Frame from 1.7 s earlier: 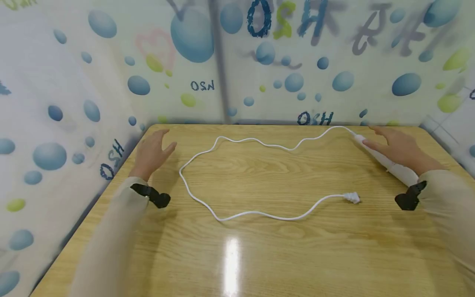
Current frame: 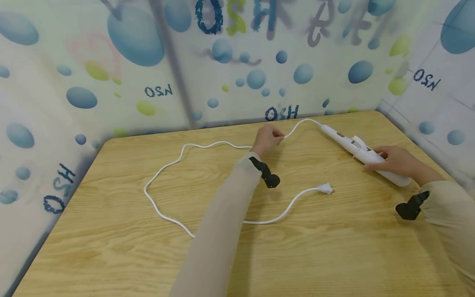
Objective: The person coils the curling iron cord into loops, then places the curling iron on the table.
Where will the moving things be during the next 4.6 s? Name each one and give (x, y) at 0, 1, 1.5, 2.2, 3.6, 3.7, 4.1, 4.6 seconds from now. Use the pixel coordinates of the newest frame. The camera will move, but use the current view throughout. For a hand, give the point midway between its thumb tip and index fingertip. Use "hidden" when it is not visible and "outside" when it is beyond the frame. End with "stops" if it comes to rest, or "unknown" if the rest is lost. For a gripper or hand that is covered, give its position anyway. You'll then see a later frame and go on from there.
white curling iron with cord: (364, 153) (349, 118) (334, 105) (306, 162) (293, 151) (293, 145) (289, 148) (288, 163)
left hand: (280, 137) (268, 128) (274, 136) (262, 152) (256, 150) (257, 146) (256, 162) (232, 167)
right hand: (365, 159) (363, 123) (350, 110) (327, 153) (316, 144) (317, 140) (315, 144) (317, 155)

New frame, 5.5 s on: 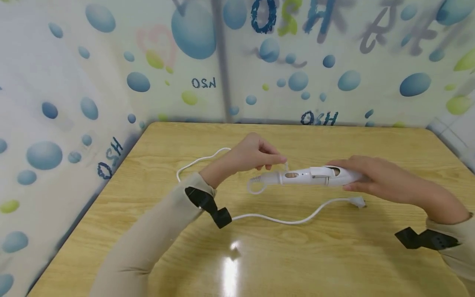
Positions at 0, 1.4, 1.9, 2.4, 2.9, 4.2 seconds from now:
white curling iron with cord: (313, 177) (330, 140) (328, 153) (322, 173) (315, 180) (323, 154)
left hand: (279, 162) (285, 156) (269, 155) (263, 151) (274, 162) (276, 166)
right hand: (330, 176) (349, 146) (351, 158) (344, 173) (331, 177) (347, 160)

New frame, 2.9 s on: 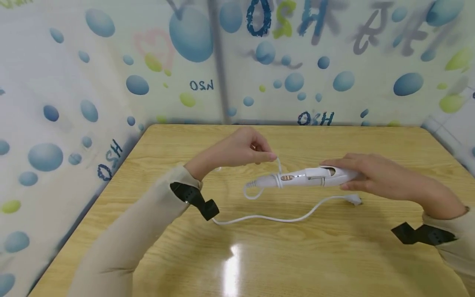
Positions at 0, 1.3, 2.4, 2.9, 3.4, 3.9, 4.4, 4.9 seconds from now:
white curling iron with cord: (309, 177) (316, 153) (313, 186) (308, 177) (310, 150) (314, 140) (310, 151) (310, 169)
left hand: (268, 161) (272, 164) (263, 155) (268, 162) (278, 160) (274, 154) (272, 159) (259, 158)
right hand: (325, 174) (340, 157) (332, 183) (326, 176) (333, 158) (337, 151) (333, 159) (335, 173)

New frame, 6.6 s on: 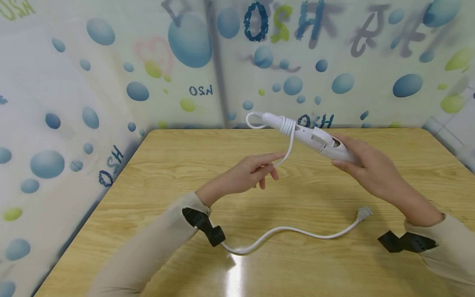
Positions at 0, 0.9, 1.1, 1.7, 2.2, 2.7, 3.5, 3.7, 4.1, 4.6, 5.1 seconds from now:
white curling iron with cord: (310, 138) (308, 169) (306, 180) (304, 196) (300, 183) (310, 143) (314, 147) (309, 157) (304, 178) (291, 201) (293, 203)
left hand: (276, 161) (251, 160) (255, 157) (255, 156) (267, 171) (273, 160) (272, 165) (271, 167) (259, 166) (253, 154) (257, 159)
right hand: (330, 149) (332, 173) (329, 182) (323, 192) (321, 183) (331, 153) (335, 159) (332, 166) (327, 183) (311, 199) (313, 200)

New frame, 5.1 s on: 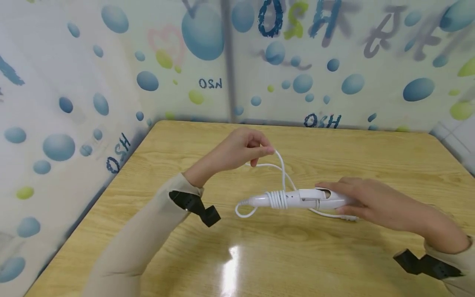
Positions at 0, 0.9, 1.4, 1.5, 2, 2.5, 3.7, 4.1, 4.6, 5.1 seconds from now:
white curling iron with cord: (301, 199) (311, 162) (319, 153) (320, 150) (324, 140) (316, 166) (305, 204) (301, 202) (312, 173) (321, 151)
left hand: (268, 154) (277, 174) (270, 169) (272, 169) (281, 174) (273, 168) (276, 158) (283, 165) (287, 177) (290, 180)
right hand: (321, 197) (334, 168) (341, 160) (342, 158) (346, 152) (341, 171) (325, 199) (320, 199) (329, 178) (343, 157)

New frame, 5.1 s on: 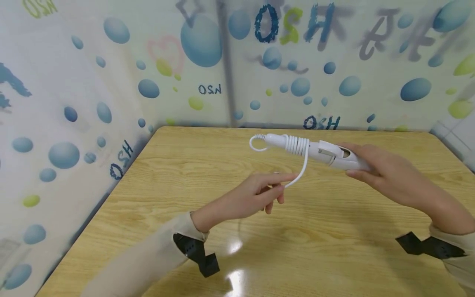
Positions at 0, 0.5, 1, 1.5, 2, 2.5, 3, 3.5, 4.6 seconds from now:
white curling iron with cord: (318, 152) (317, 160) (314, 174) (316, 182) (306, 200) (303, 207) (304, 190) (314, 177) (326, 136)
left hand: (288, 182) (280, 192) (268, 185) (263, 172) (266, 157) (270, 152) (283, 160) (296, 176) (292, 169)
right hand: (340, 158) (341, 164) (341, 176) (345, 182) (334, 198) (326, 203) (323, 189) (327, 180) (342, 146)

